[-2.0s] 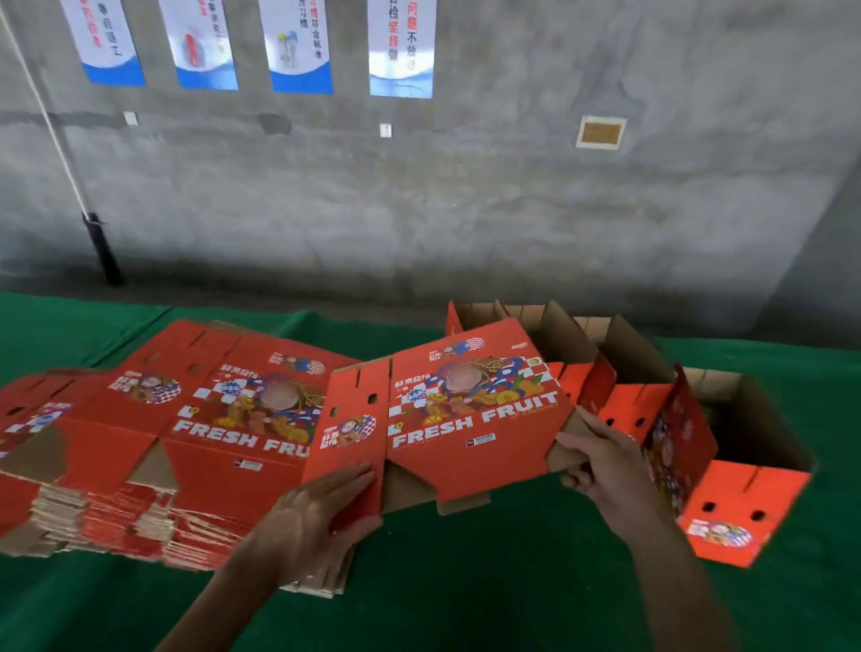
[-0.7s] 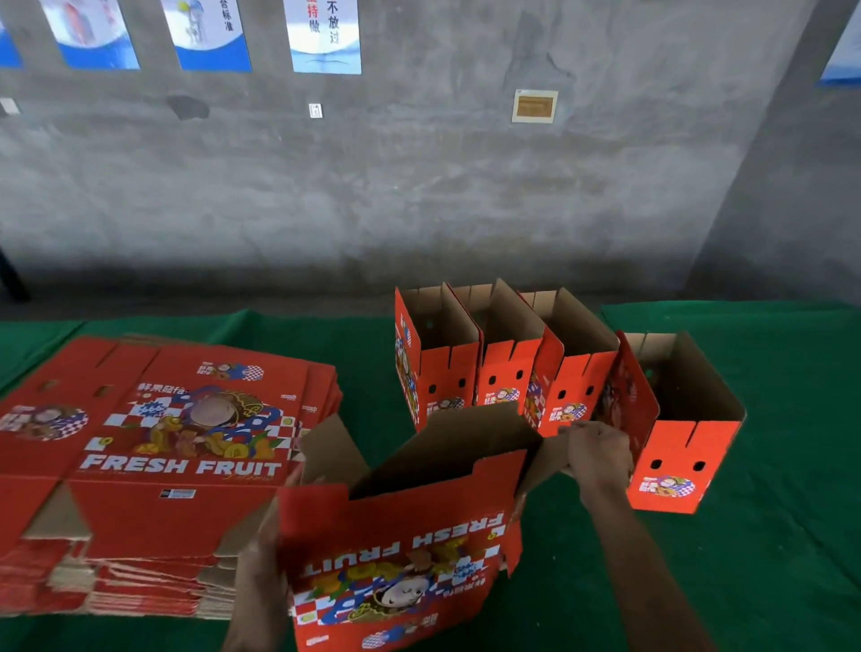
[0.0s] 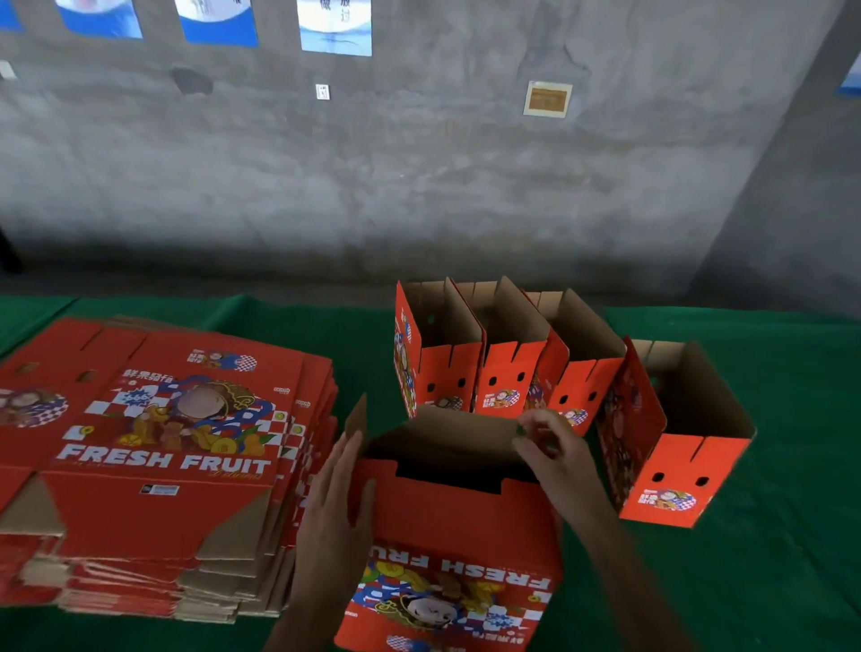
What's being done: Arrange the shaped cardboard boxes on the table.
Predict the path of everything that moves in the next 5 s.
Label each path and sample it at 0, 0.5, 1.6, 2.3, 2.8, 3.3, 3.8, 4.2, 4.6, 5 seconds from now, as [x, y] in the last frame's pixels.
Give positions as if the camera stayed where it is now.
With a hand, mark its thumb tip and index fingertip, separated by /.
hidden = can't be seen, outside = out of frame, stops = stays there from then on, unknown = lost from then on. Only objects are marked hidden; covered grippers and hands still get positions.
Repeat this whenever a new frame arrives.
red fruit cardboard box: [451, 538] [450, 523] [456, 548] [454, 543] [430, 536] [419, 538] [487, 456] [428, 343] [383, 338] [398, 346]
left hand: [374, 481]/[358, 431] [374, 474]/[372, 433] [403, 485]/[413, 457] [418, 484]/[416, 451] [382, 494]/[385, 454] [362, 499]/[368, 459] [380, 407]/[417, 406] [364, 361]/[369, 336] [329, 337]/[363, 346] [355, 330]/[379, 347]
right hand: [510, 439]/[511, 426] [483, 402]/[480, 422] [501, 489]/[490, 460] [536, 443]/[535, 465] [533, 539]/[524, 527] [526, 532]/[514, 551] [523, 472]/[495, 431] [442, 470]/[414, 429] [381, 418]/[371, 397] [388, 412]/[379, 384]

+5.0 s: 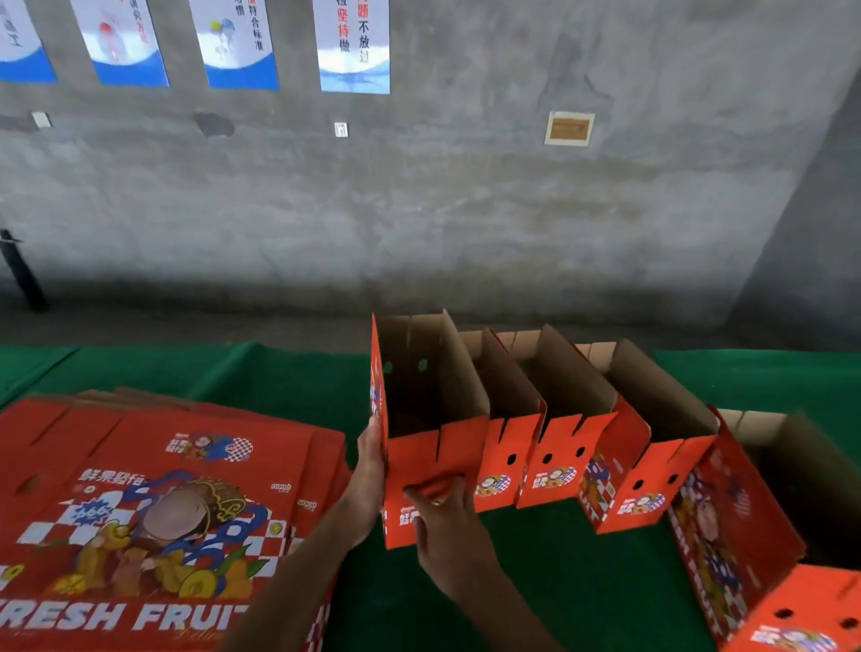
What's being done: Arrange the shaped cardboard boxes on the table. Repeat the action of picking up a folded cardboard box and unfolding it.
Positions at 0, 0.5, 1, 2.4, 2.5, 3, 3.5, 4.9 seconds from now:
red fruit cardboard box: [426, 428] [446, 416] [441, 408] [433, 396] stops
red fruit cardboard box: [767, 538] [767, 538] [767, 538] [804, 494] [787, 473] [738, 419] [746, 406] [816, 481]
red fruit cardboard box: [643, 437] [643, 437] [643, 437] [643, 437] [643, 437] [664, 427] [644, 412] [644, 412]
red fruit cardboard box: [134, 538] [134, 538] [134, 538] [134, 538] [134, 538] [134, 538] [134, 538] [181, 532]
left hand: [374, 415]/[402, 428] [390, 409]/[411, 413] [379, 429]/[398, 448] outside/[838, 509] [852, 542]/[810, 494] [724, 487]/[709, 473] [638, 489]/[631, 467] outside
right hand: [416, 522]/[404, 481] [425, 507]/[423, 457] [423, 480]/[436, 444] [852, 566]/outside [819, 538]/[829, 500] [756, 463]/[763, 415] [724, 462]/[753, 439] outside

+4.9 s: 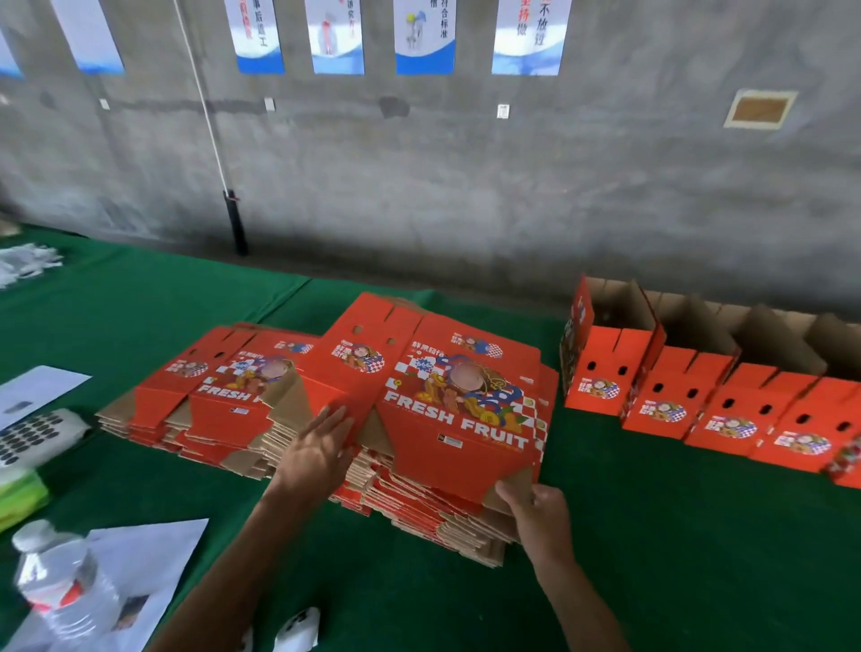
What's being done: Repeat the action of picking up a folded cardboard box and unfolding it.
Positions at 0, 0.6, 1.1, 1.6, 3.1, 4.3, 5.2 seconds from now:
red fruit cardboard box: [424, 397] [723, 437] outside outside outside outside outside
left hand: [358, 438]/[353, 404] [593, 339]/[601, 357] [723, 500]/[737, 489] outside/[853, 568] outside outside [856, 572]/[854, 547]
right hand: [496, 485]/[509, 493] outside outside outside outside outside outside

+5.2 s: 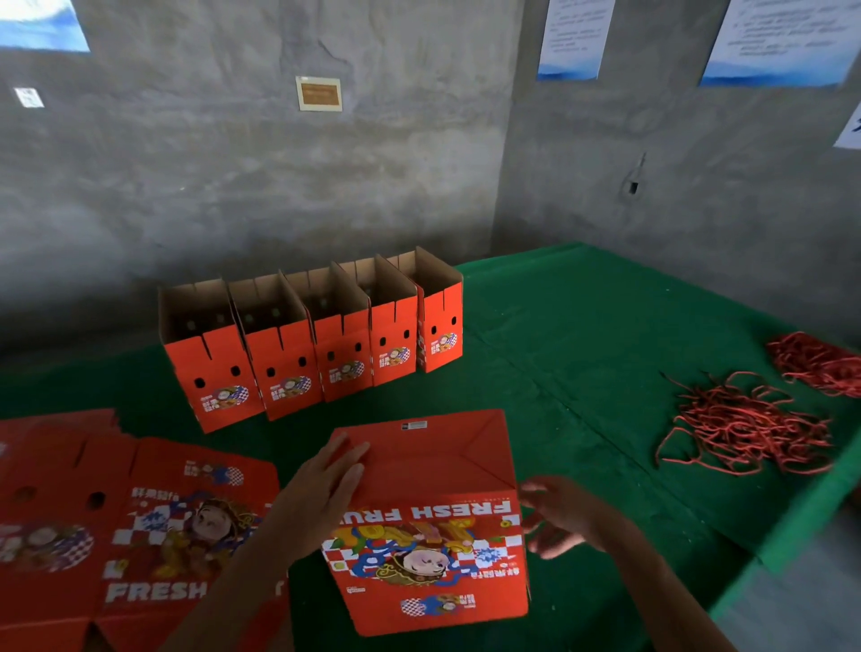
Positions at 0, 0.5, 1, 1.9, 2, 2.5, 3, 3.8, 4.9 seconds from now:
red fruit cardboard box: [428, 520] [403, 509] [450, 392] [484, 357] [478, 350] stops
red fruit cardboard box: [134, 544] [134, 544] [134, 544] [134, 544] [134, 544] [134, 544] [59, 586] [121, 531] [242, 583]
left hand: [358, 470]/[367, 444] [305, 476]/[323, 451] [358, 374]/[380, 361] [473, 348]/[476, 366] [463, 339]/[468, 360] [342, 453]/[328, 433] [70, 630]/outside [113, 584]/[97, 548] [253, 486]/[234, 462]
right hand: [519, 496]/[511, 503] [489, 469]/[494, 488] [485, 423]/[453, 404] [501, 411]/[492, 403] [495, 410]/[483, 401] [394, 452]/[388, 448] [262, 641]/[268, 641] [382, 429]/[391, 415] [436, 412]/[432, 406]

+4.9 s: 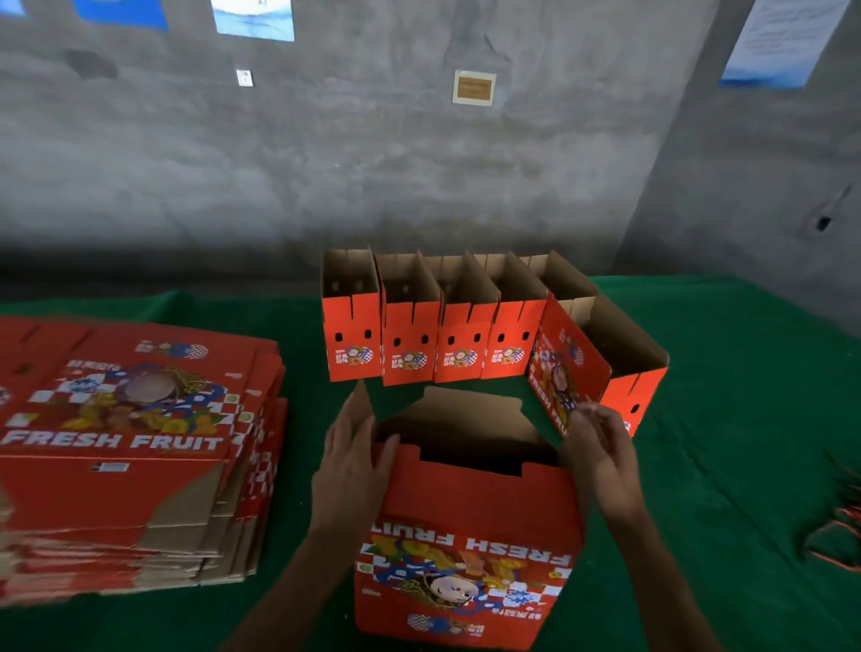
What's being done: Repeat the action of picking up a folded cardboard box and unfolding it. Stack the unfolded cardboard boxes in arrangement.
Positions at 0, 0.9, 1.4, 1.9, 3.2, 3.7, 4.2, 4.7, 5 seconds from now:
red fruit cardboard box: [464, 518] [467, 518] [467, 529] [469, 534] [417, 435] [523, 385] [560, 366] [566, 350] [543, 362]
left hand: [396, 438]/[380, 413] [419, 465]/[425, 456] [408, 443]/[395, 401] [418, 438]/[402, 405] [307, 432]/[304, 424] [495, 370]/[514, 380] [535, 365]/[533, 391] [521, 368]/[514, 353] [368, 400]/[363, 369]
right hand: [574, 420]/[571, 413] [505, 417]/[500, 425] [523, 472]/[503, 444] [526, 428]/[527, 445] [496, 446]/[479, 404] [525, 461]/[509, 431] [550, 444]/[545, 419] [537, 400]/[535, 388] [410, 402]/[413, 371]

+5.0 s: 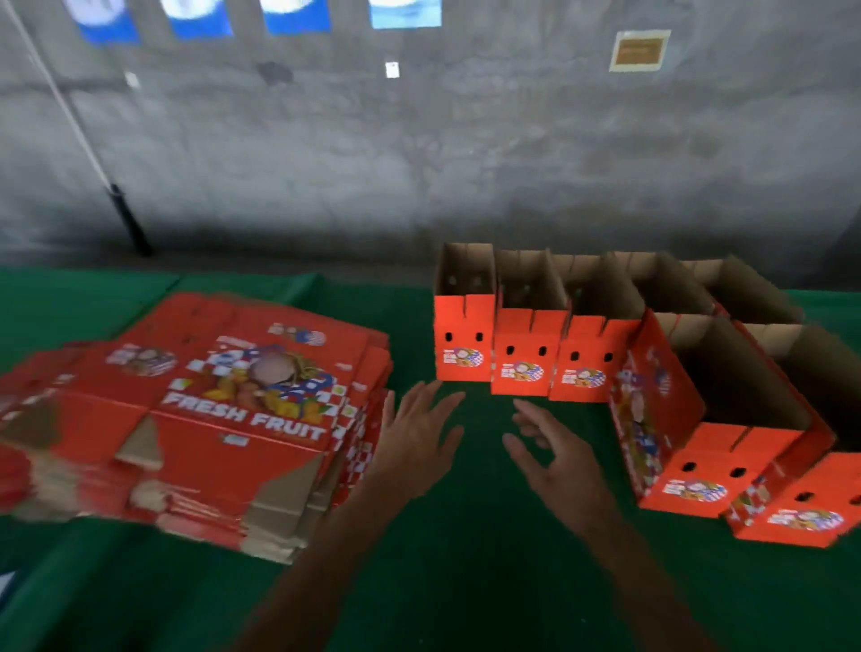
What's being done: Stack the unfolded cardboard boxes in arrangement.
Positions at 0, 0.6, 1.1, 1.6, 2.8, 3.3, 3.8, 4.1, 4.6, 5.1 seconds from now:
red fruit cardboard box: [215, 393] [188, 405] [215, 391] [383, 395] [483, 533] [488, 533] [495, 520] [493, 514] [495, 521] [473, 507]
left hand: [459, 423]/[459, 386] [148, 466]/[93, 434] [155, 464]/[174, 413] [281, 412]/[280, 364] [374, 409]/[419, 433] [433, 472]/[411, 435] [462, 465]/[470, 428] [451, 475]/[445, 479] [430, 405]/[434, 408] [450, 440]/[436, 397]
right hand: [506, 439]/[514, 399] [277, 478]/[299, 453] [262, 467]/[285, 441] [485, 412]/[480, 391] [680, 490]/[707, 444] [657, 482]/[650, 459] [555, 489]/[549, 446] [550, 482]/[587, 407] [526, 482]/[559, 435] [582, 510]/[571, 534]

